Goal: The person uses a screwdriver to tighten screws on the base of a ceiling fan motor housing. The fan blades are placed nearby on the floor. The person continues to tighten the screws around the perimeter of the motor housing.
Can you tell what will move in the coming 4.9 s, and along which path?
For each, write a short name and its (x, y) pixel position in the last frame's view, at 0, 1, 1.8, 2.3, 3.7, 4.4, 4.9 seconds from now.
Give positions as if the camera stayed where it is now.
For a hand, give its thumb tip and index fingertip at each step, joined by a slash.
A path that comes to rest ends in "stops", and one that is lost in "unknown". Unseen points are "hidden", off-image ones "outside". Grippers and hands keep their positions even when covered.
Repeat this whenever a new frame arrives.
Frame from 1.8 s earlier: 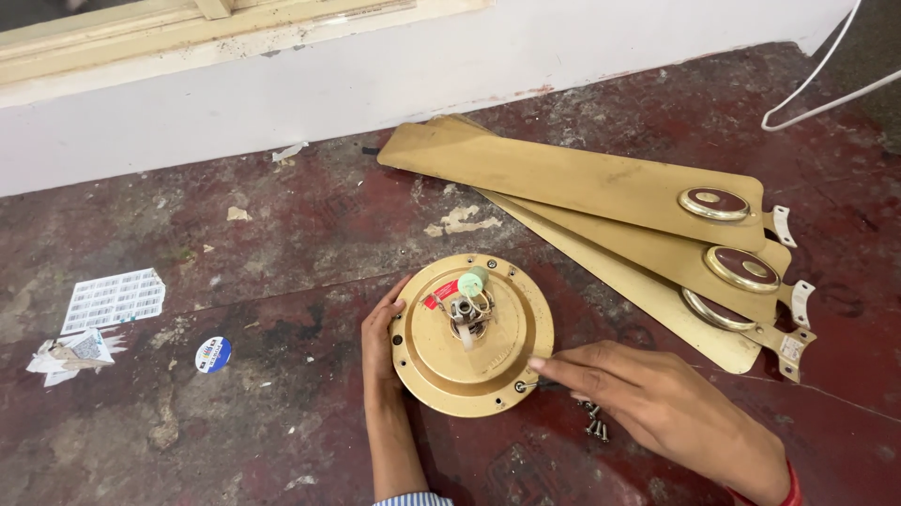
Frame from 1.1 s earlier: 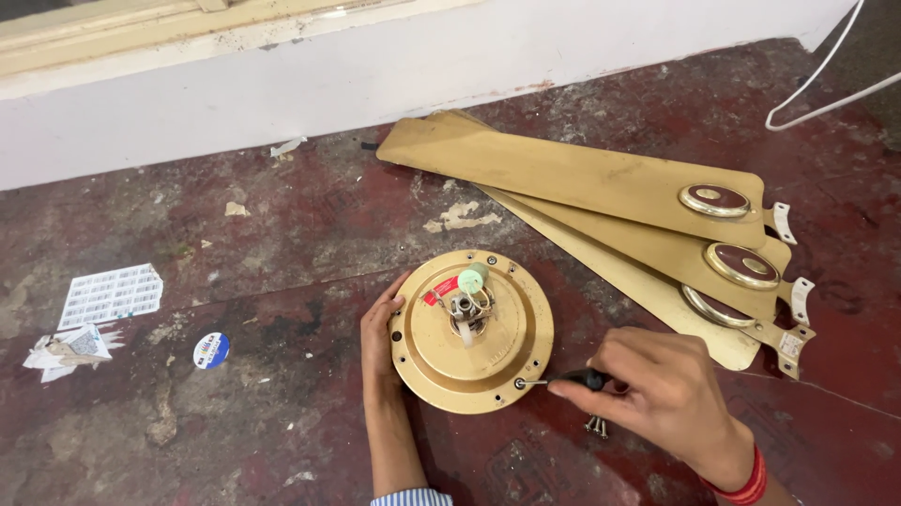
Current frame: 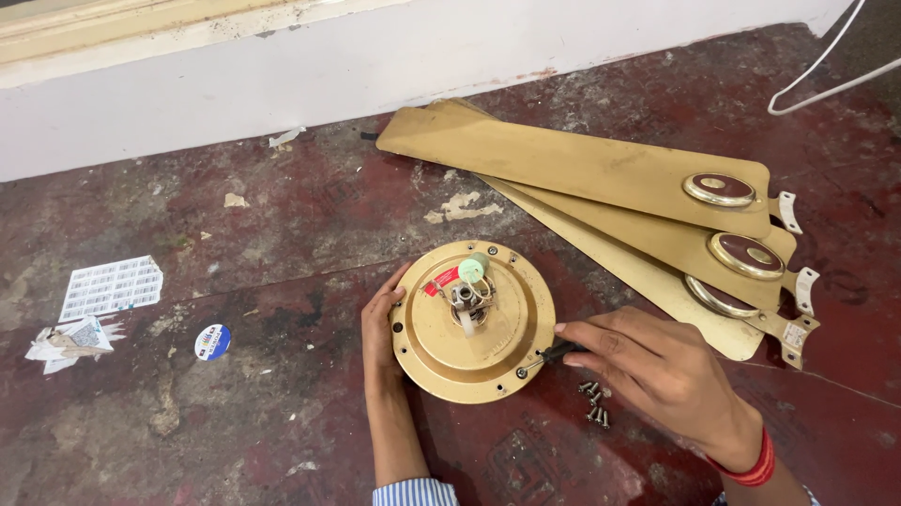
right hand: (569, 363)/(564, 323) (579, 330)/(615, 347) (581, 368)/(587, 347) (574, 379)/(552, 339) (583, 355)/(592, 323) (576, 381)/(564, 339) (552, 377)/(555, 340)

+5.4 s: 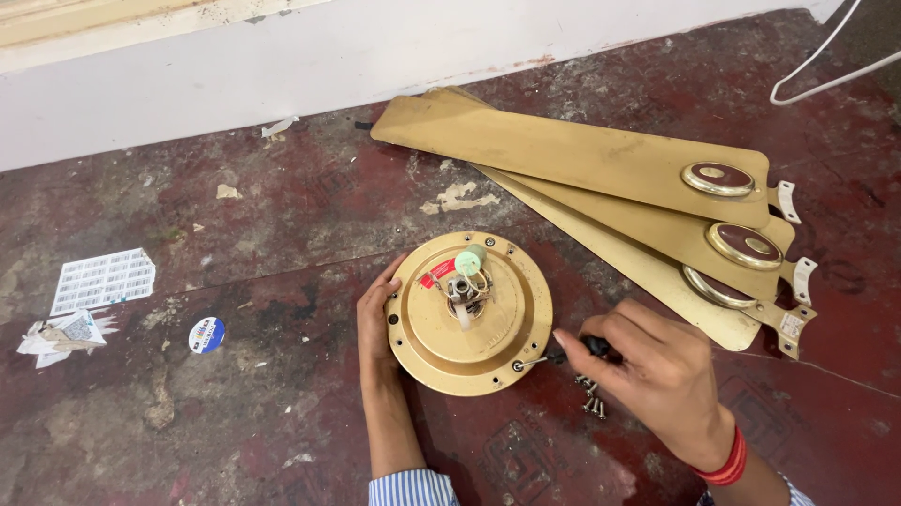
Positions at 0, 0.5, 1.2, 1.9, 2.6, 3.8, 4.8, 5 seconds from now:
black-handled screwdriver: (563, 354) (565, 352) (557, 357) (555, 360) (560, 358) (562, 352) (579, 333) (583, 322)
left hand: (397, 282)/(404, 255) (397, 282)/(404, 256) (398, 283)/(404, 257) (398, 283)/(405, 257) (397, 282)/(405, 255) (400, 281)/(408, 254) (386, 284)/(400, 263) (356, 280)/(387, 282)
right hand: (570, 336)/(577, 335) (582, 364)/(583, 334) (575, 367)/(574, 336) (587, 379)/(547, 328) (566, 343)/(599, 341) (571, 364)/(584, 331) (585, 315)/(620, 316) (591, 307)/(618, 303)

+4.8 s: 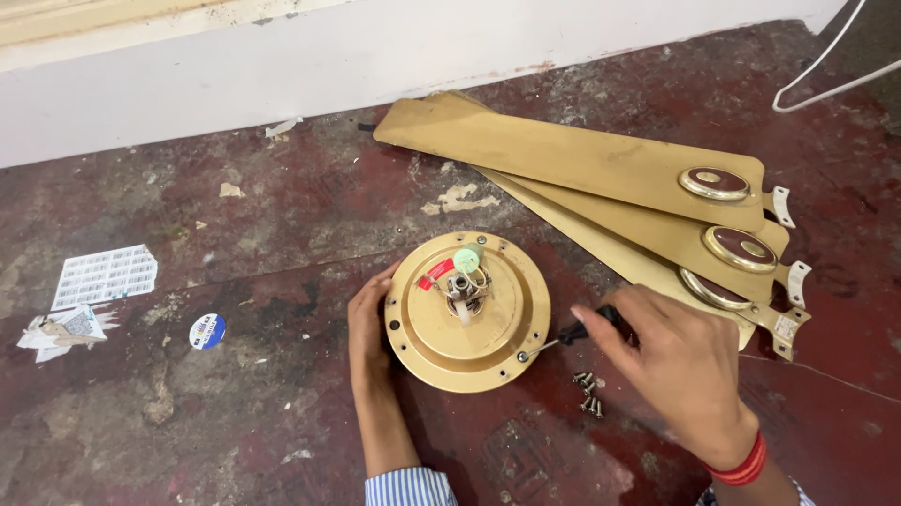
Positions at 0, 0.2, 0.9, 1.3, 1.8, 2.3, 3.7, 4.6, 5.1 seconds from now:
black-handled screwdriver: (577, 332) (581, 321) (581, 295) (579, 285) (582, 281) (568, 275) (614, 259) (594, 262) (594, 254)
left hand: (386, 284)/(400, 264) (357, 280)/(387, 283) (398, 275)/(406, 265) (395, 282)/(396, 267) (383, 275)/(399, 253) (385, 277)/(402, 255) (388, 285)/(399, 256) stops
right hand: (583, 314)/(618, 315) (589, 306)/(616, 302) (578, 303)/(593, 280) (579, 300)/(592, 270) (589, 283)/(598, 245) (562, 279)/(567, 245) (640, 253)/(678, 228) (599, 262)/(638, 229) (590, 240)/(634, 218)

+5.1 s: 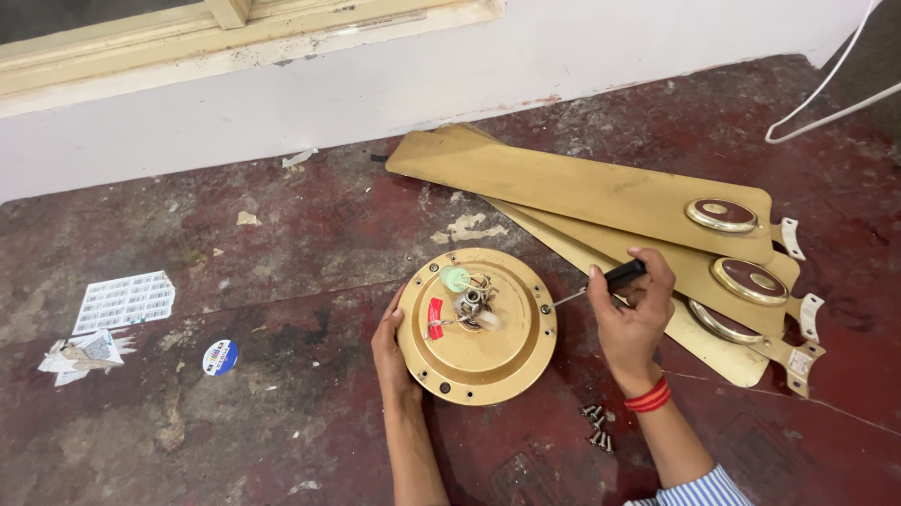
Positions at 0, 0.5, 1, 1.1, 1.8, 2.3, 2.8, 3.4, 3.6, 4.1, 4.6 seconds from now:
black-handled screwdriver: (600, 285) (600, 286) (583, 282) (586, 280) (605, 274) (590, 277) (587, 278) (578, 278) (573, 282) (578, 283) (581, 285)
right hand: (595, 272)/(636, 250) (623, 285)/(639, 242) (592, 276)/(609, 241) (593, 273)/(612, 238) (611, 268)/(651, 240) (593, 266)/(619, 233) (588, 271)/(615, 238) (584, 275)/(589, 233) (575, 283)/(578, 245) (567, 281)/(583, 250) (581, 284)/(590, 243)

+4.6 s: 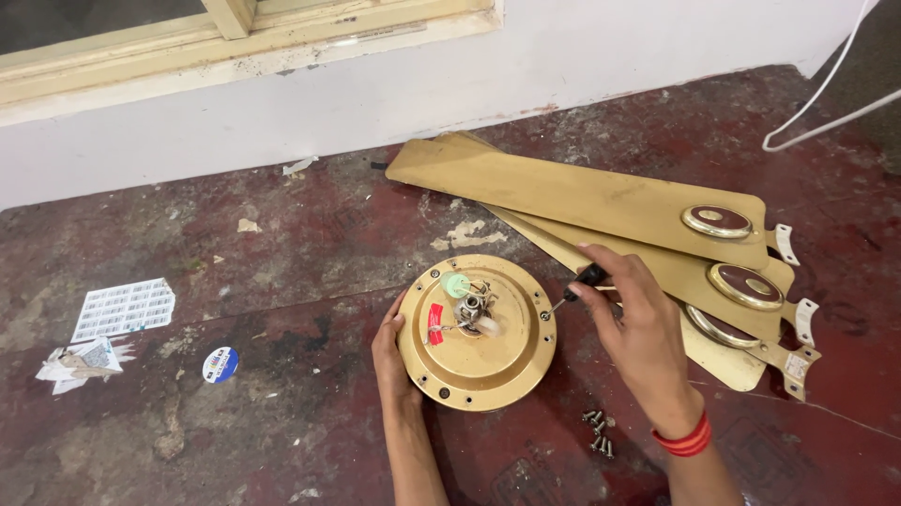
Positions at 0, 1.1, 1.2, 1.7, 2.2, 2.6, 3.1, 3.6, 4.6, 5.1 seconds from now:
right hand: (577, 287)/(585, 247) (579, 276)/(606, 260) (575, 278)/(600, 265) (582, 274)/(607, 267) (573, 276)/(588, 256) (587, 283)/(585, 226) (579, 283)/(590, 264) (590, 273)/(592, 240) (581, 281)/(587, 246) (592, 281)/(600, 242)

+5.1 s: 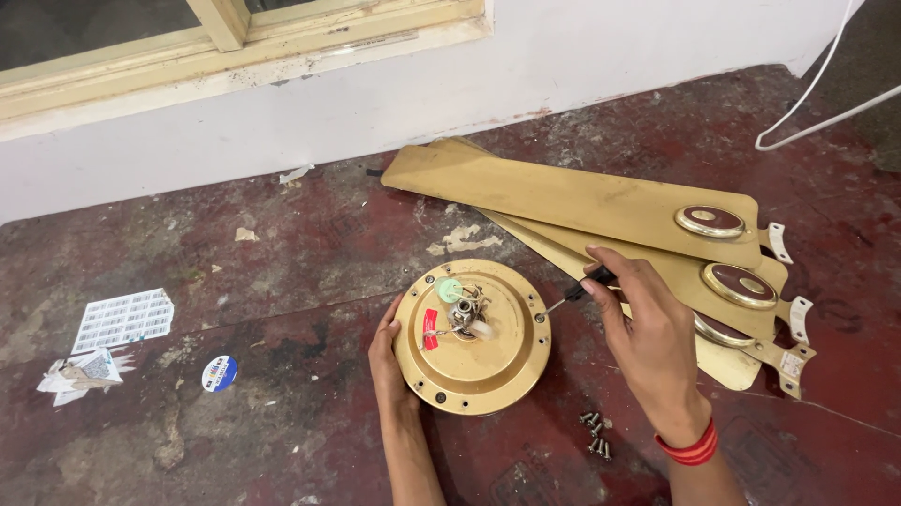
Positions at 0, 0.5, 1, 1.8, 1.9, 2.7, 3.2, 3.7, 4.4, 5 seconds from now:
right hand: (588, 284)/(595, 245) (587, 283)/(591, 245) (584, 284)/(589, 246) (595, 271)/(609, 236) (595, 272)/(608, 236) (580, 280)/(585, 249) (570, 286)/(572, 256) (573, 285)/(593, 271) (583, 275)/(601, 254) (576, 280)/(578, 248)

